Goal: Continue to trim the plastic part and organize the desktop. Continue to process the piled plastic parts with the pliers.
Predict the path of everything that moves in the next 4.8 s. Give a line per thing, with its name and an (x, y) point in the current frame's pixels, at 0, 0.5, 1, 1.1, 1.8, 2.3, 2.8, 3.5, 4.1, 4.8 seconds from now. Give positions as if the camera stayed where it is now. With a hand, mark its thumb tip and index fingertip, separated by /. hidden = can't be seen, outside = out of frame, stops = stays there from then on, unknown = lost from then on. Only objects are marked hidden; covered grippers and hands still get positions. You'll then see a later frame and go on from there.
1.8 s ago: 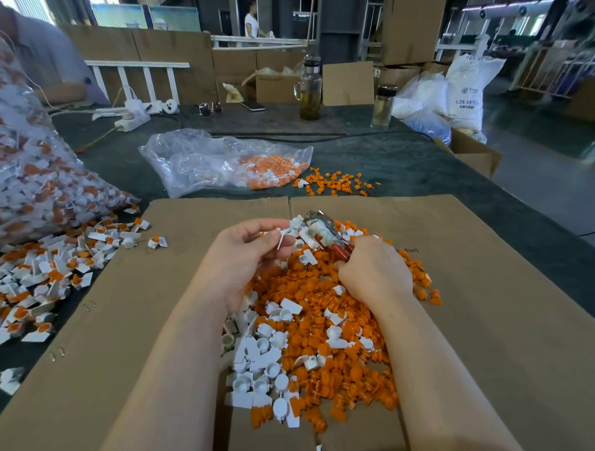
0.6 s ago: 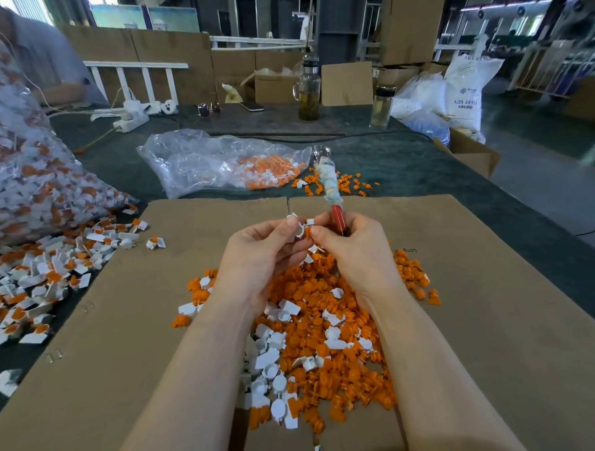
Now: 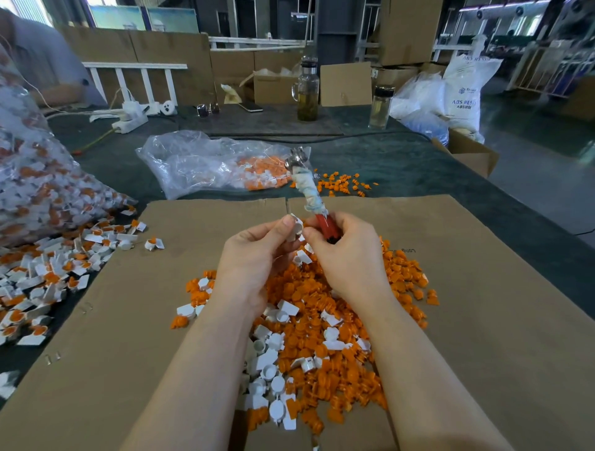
red-handled pliers wrapped in tape: (310, 192) (309, 191) (325, 181) (323, 180) (324, 180) (314, 183) (306, 213) (292, 226) (316, 187) (309, 188)
small white plastic part: (297, 224) (296, 226) (291, 222) (292, 221) (298, 217) (295, 219) (256, 206) (248, 203) (283, 220) (290, 219)
small orange plastic insert: hidden hidden (305, 220) (304, 219) (306, 216) (303, 219) (263, 205) (255, 202) (289, 222) (299, 222)
left hand: (294, 216)/(299, 224) (300, 222)/(304, 228) (296, 230)/(292, 224) (298, 229)/(293, 226) (300, 223)/(298, 218) (299, 218)/(294, 220) (259, 209)/(260, 210) (253, 206)/(255, 205) (286, 218)/(282, 221) (295, 219)/(293, 220)
right hand: (305, 223)/(308, 224) (313, 227)/(305, 220) (311, 211)/(314, 218) (310, 212)/(314, 217) (310, 212)/(314, 218) (308, 217)/(307, 221) (310, 261)/(308, 249) (307, 273)/(299, 264) (306, 223)/(308, 235) (302, 220)/(304, 223)

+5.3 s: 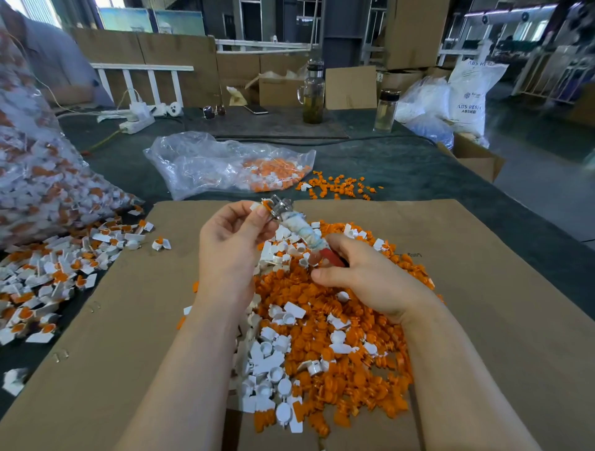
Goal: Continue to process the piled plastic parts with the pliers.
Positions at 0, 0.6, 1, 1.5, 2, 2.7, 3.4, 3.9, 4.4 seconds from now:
red-handled pliers wrapped in tape: (303, 230) (298, 234) (334, 210) (329, 233) (315, 240) (320, 207) (310, 202) (320, 197) (322, 194)
small white plastic part: (260, 206) (254, 207) (168, 242) (144, 255) stops
small orange plastic insert: (267, 205) (261, 206) (170, 242) (144, 260) stops
small white plastic part: hidden hidden hidden hidden hidden (290, 241) (289, 232) (293, 229) (297, 224)
left hand: (263, 210)/(265, 210) (259, 210)/(262, 211) (171, 244)/(175, 239) (218, 224)/(215, 218) (262, 262)/(269, 256) (308, 242)/(303, 233) (303, 236)/(299, 229) stops
right hand: (305, 270)/(316, 259) (311, 269)/(305, 272) (338, 239)/(342, 253) (342, 255)/(352, 255) (326, 259)/(335, 248) (310, 238)/(324, 242) (304, 239)/(305, 231) (311, 229)/(315, 228) (312, 224)/(320, 224)

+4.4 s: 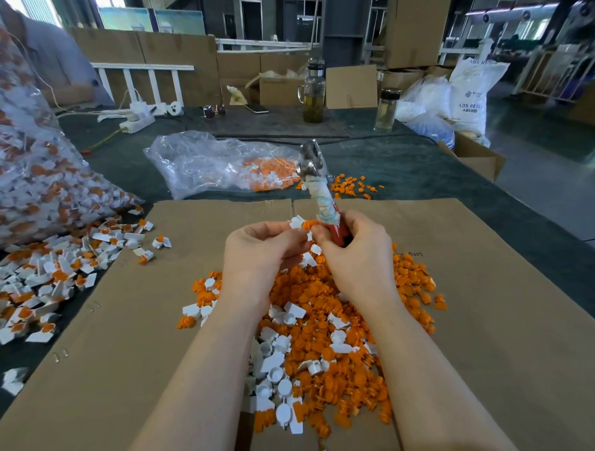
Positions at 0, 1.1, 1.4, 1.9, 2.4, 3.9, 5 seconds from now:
red-handled pliers wrapped in tape: (323, 193) (315, 195) (320, 214) (309, 232) (303, 234) (311, 245) (316, 216)
small white plastic part: (297, 223) (296, 221) (274, 211) (266, 208) (261, 210) (160, 248) (160, 248)
small orange plastic insert: (309, 225) (306, 224) (281, 210) (274, 207) (268, 209) (158, 248) (158, 248)
left hand: (302, 231)/(299, 231) (302, 224)/(298, 225) (279, 216)/(274, 215) (271, 214)/(267, 211) (268, 215)/(264, 213) (259, 261)/(273, 239) (257, 221)/(269, 223)
right hand: (312, 223)/(320, 223) (312, 235)/(308, 227) (320, 260)/(316, 249) (317, 275)/(309, 258) (317, 270)/(309, 275) (321, 261)/(330, 256) (318, 240)/(324, 240)

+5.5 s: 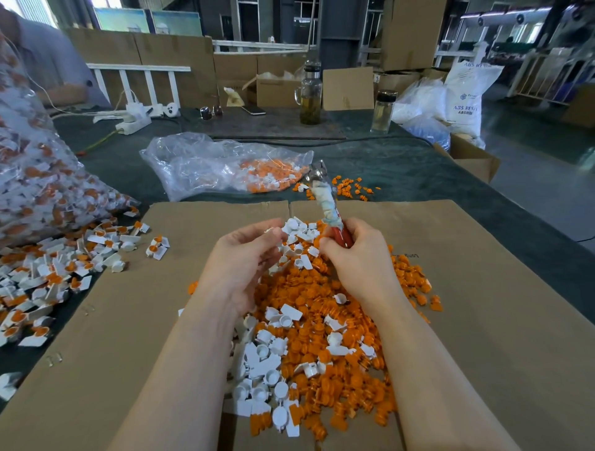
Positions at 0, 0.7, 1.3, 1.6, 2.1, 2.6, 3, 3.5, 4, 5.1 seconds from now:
red-handled pliers wrapped in tape: (327, 202) (326, 195) (326, 194) (327, 195) (324, 196) (317, 197) (318, 209) (310, 236) (302, 237) (326, 237)
small white plastic part: (273, 232) (291, 229) (296, 227) (297, 225) (298, 226) (298, 225) (279, 222) (268, 215) (261, 214) (140, 251)
small orange plastic insert: hidden (308, 228) (307, 225) (308, 225) (308, 226) (307, 225) (286, 222) (276, 214) (268, 213) (148, 251)
left hand: (281, 231)/(285, 225) (301, 233)/(296, 228) (305, 236)/(298, 232) (308, 237)/(300, 231) (308, 237)/(299, 232) (309, 232)/(297, 229) (283, 225)/(279, 225) (272, 219)/(270, 216) (267, 218)/(265, 216) (267, 233)/(266, 226)
right hand: (321, 235)/(322, 236) (311, 226)/(315, 221) (310, 222)/(317, 217) (312, 222)/(317, 215) (311, 224)/(318, 218) (310, 228)/(314, 225) (314, 251)/(310, 242) (316, 276)/(309, 258) (314, 271)/(304, 270) (337, 255)/(347, 254)

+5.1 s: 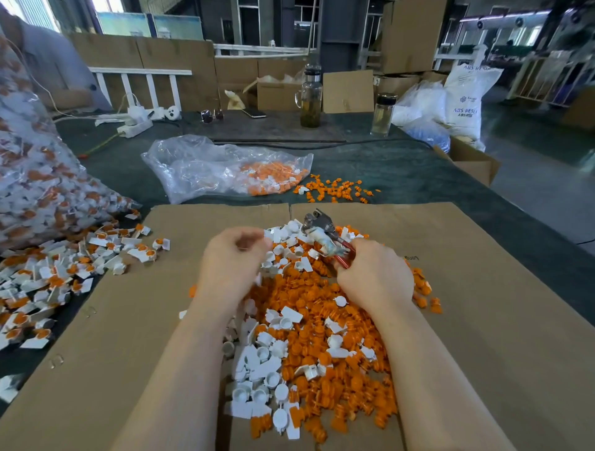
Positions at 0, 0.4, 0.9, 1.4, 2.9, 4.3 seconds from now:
red-handled pliers wrapped in tape: (326, 240) (314, 249) (322, 219) (325, 204) (318, 200) (300, 237)
small white plastic part: hidden hidden hidden (282, 239) (300, 230) (260, 213)
small orange plastic insert: hidden hidden hidden hidden (311, 230) (268, 212)
left hand: (267, 235)/(266, 228) (266, 258)/(271, 251) (270, 261)/(269, 256) (285, 232)/(286, 230) (311, 229)/(305, 232) (266, 217)/(265, 216)
right hand: (337, 258)/(348, 257) (329, 266)/(336, 259) (320, 242)/(330, 241) (307, 239)/(315, 236) (314, 233)/(314, 229) (312, 276)/(298, 264)

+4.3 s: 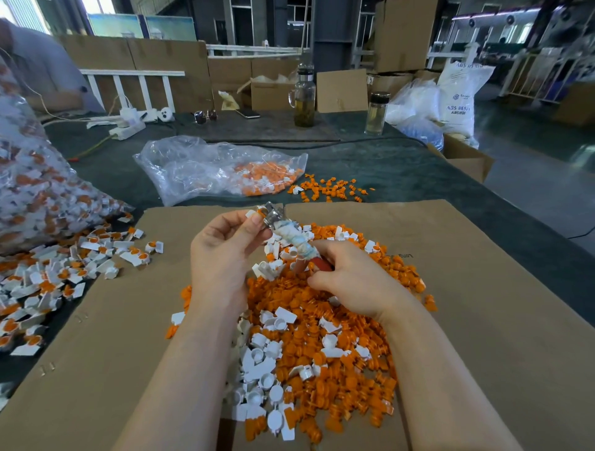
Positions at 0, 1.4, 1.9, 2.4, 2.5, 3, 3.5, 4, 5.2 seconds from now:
red-handled pliers wrapped in tape: (294, 237) (306, 244) (302, 249) (311, 209) (309, 208) (311, 202) (314, 201) (312, 202) (298, 231)
small white plastic part: hidden hidden (260, 267) (276, 242) (281, 240) (287, 234) (299, 238) (294, 237) (254, 215)
small orange plastic insert: hidden hidden hidden hidden hidden hidden hidden (303, 238) (263, 214)
left hand: (259, 217)/(258, 216) (255, 228)/(241, 246) (276, 265)/(267, 264) (280, 242)/(274, 239) (283, 240)/(278, 238) (291, 236)/(287, 229) (300, 241)/(304, 235) (300, 237)/(299, 232) (261, 218)/(256, 213)
right hand: (307, 276)/(293, 264) (318, 263)/(325, 260) (314, 263)/(325, 262) (308, 244)/(313, 238) (304, 240)/(308, 231) (304, 236)/(313, 221) (308, 237)/(316, 224) (304, 238)/(310, 220) (300, 273)/(299, 258)

